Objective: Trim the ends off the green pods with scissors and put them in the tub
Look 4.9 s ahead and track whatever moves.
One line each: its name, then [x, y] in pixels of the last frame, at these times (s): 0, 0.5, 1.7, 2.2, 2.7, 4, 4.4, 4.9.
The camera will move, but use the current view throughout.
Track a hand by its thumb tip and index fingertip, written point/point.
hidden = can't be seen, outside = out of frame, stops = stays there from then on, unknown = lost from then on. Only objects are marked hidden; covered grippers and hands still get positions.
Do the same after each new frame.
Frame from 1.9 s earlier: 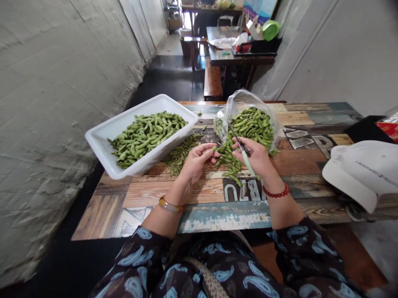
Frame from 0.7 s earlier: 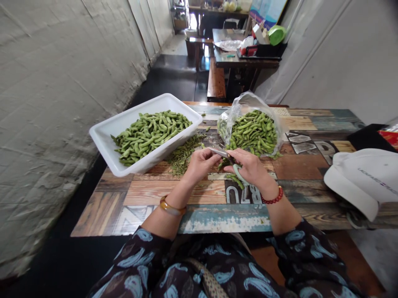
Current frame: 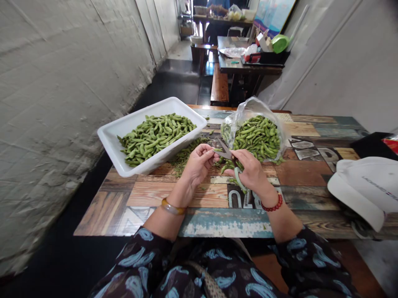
scissors with pale green handles: [231, 158] [232, 160] [249, 151] [243, 153] [242, 156] [232, 160] [232, 159] [239, 159]
handful of green pods: [215, 151] [217, 157] [215, 154] [225, 159] [222, 157] [218, 159] [217, 158] [215, 152]
left hand: [217, 151]/[211, 151] [225, 157]/[226, 155] [218, 156]/[218, 153] [230, 162]/[227, 164] [227, 157]/[224, 161] [227, 158]/[230, 158] [226, 159]/[230, 159] [217, 150]/[214, 149]
right hand: [227, 169]/[228, 152] [226, 170]/[227, 153] [239, 156]/[243, 145] [235, 158]/[238, 147] [234, 162]/[233, 150] [226, 171]/[227, 156] [227, 171]/[226, 157] [229, 165]/[234, 150]

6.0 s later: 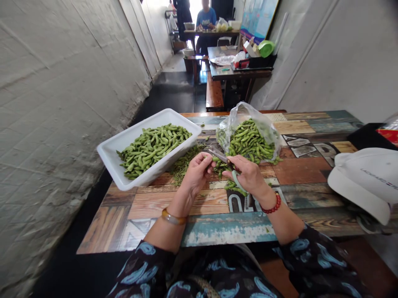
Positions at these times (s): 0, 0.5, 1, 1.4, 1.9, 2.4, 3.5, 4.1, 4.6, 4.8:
scissors with pale green handles: [229, 164] [229, 164] [228, 165] [228, 165] [229, 164] [229, 165] [237, 158] [240, 158] [241, 157] [246, 155]
left hand: [215, 156]/[211, 160] [217, 158]/[213, 159] [216, 157]/[212, 160] [216, 157]/[213, 160] [216, 158]/[213, 158] [216, 157]/[212, 159] [223, 163]/[223, 164] [221, 163]/[219, 166] [223, 164]/[221, 166] [221, 161]/[217, 163]
right hand: [224, 172]/[224, 159] [222, 175]/[224, 159] [222, 176]/[223, 160] [222, 175]/[223, 162] [223, 176]/[223, 160] [222, 177]/[223, 160] [229, 163]/[232, 152] [231, 161]/[234, 151] [232, 163]/[231, 154] [238, 160]/[236, 151]

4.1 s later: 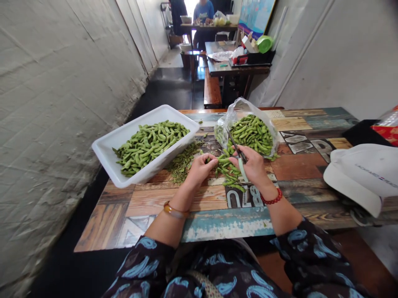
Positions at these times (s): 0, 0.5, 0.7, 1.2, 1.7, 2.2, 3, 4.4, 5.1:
scissors with pale green handles: [238, 154] [239, 154] [244, 152] [241, 155] [237, 155] [228, 161] [232, 159] stops
handful of green pods: [211, 160] [212, 160] [208, 159] [216, 162] [213, 158] [211, 160] [205, 155] [204, 158] [207, 155]
left hand: [219, 160]/[217, 163] [222, 160]/[219, 162] [219, 157]/[215, 160] [226, 162]/[222, 166] [222, 159]/[219, 160] [220, 159]/[222, 159] [212, 153]/[208, 154] [213, 157]/[211, 158] [214, 158]/[210, 158]
right hand: [229, 157]/[232, 148] [230, 160]/[229, 150] [236, 156]/[234, 148] [232, 159]/[230, 151] [228, 161]/[229, 150] [221, 174]/[221, 157] [222, 168]/[225, 154] [225, 162]/[227, 152] [225, 162]/[227, 152]

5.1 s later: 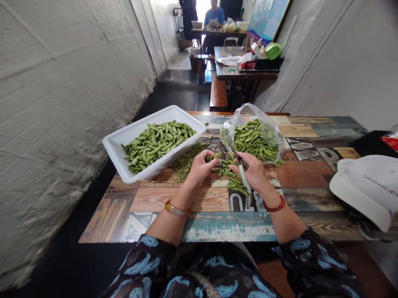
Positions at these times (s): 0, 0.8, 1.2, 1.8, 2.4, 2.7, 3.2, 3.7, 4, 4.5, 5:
scissors with pale green handles: [238, 161] [243, 160] [241, 162] [247, 157] [249, 156] [249, 156] [238, 166] [234, 167] [234, 166] [231, 168] [238, 164]
handful of green pods: [212, 157] [214, 157] [222, 161] [225, 164] [226, 166] [223, 163] [211, 157] [215, 163] [214, 162] [216, 165] [214, 160]
left hand: [219, 160]/[215, 160] [223, 158]/[221, 159] [231, 164]/[229, 163] [234, 167]/[226, 169] [236, 172]/[234, 171] [232, 166]/[226, 168] [221, 158]/[219, 160] [224, 163]/[222, 169] [224, 164]/[220, 170] [227, 167]/[225, 172] [222, 160]/[219, 160]
right hand: [230, 165]/[232, 155] [231, 166]/[233, 154] [234, 164]/[232, 157] [237, 160]/[238, 155] [238, 158]/[240, 153] [237, 159]/[239, 152] [232, 178]/[232, 164] [228, 181]/[227, 164] [230, 179]/[227, 164] [228, 180]/[225, 165] [229, 171]/[229, 157]

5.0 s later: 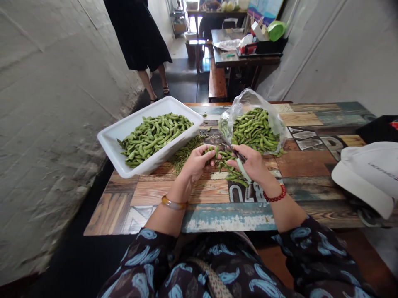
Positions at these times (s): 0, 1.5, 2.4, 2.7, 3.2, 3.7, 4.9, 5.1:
scissors with pale green handles: [236, 155] [229, 156] [234, 157] [233, 154] [232, 155] [244, 151] [229, 155] [228, 155]
handful of green pods: [211, 152] [210, 153] [212, 154] [217, 154] [219, 156] [211, 158] stops
right hand: [227, 163]/[227, 148] [222, 167]/[224, 151] [224, 161]/[226, 150] [224, 159]/[226, 149] [228, 159]/[225, 150] [234, 155]/[233, 145] [223, 166]/[224, 151] [223, 167]/[224, 150]

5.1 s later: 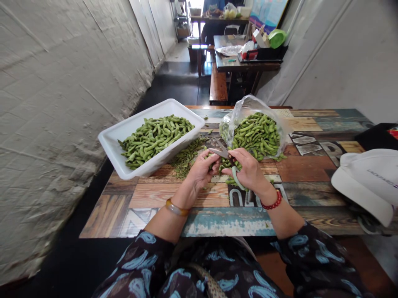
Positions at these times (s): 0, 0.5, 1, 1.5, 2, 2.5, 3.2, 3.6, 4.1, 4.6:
scissors with pale green handles: [229, 158] [230, 160] [241, 156] [242, 155] [254, 147] [255, 148] [254, 147] [254, 147] [253, 149] [232, 162]
handful of green pods: [211, 160] [213, 161] [211, 160] [163, 125] hidden hidden hidden hidden hidden hidden
handful of green pods: hidden hidden hidden hidden hidden [220, 154] [231, 159] [230, 158] [223, 160] [212, 158]
left hand: [223, 155]/[219, 156] [222, 156]/[219, 156] [216, 153]/[214, 151] [173, 123]/[172, 121] [220, 152]/[221, 154] [220, 157]/[220, 155] [234, 164]/[233, 158] [231, 165]/[228, 160] [228, 156]/[225, 161] [218, 159]/[218, 159]
right hand: [224, 170]/[225, 154] [223, 171]/[225, 156] [230, 160]/[232, 149] [232, 159]/[234, 149] [244, 149]/[244, 141] [243, 150]/[244, 141] [243, 150]/[243, 141] [242, 150]/[243, 141] [241, 152]/[243, 142] [224, 171]/[225, 157]

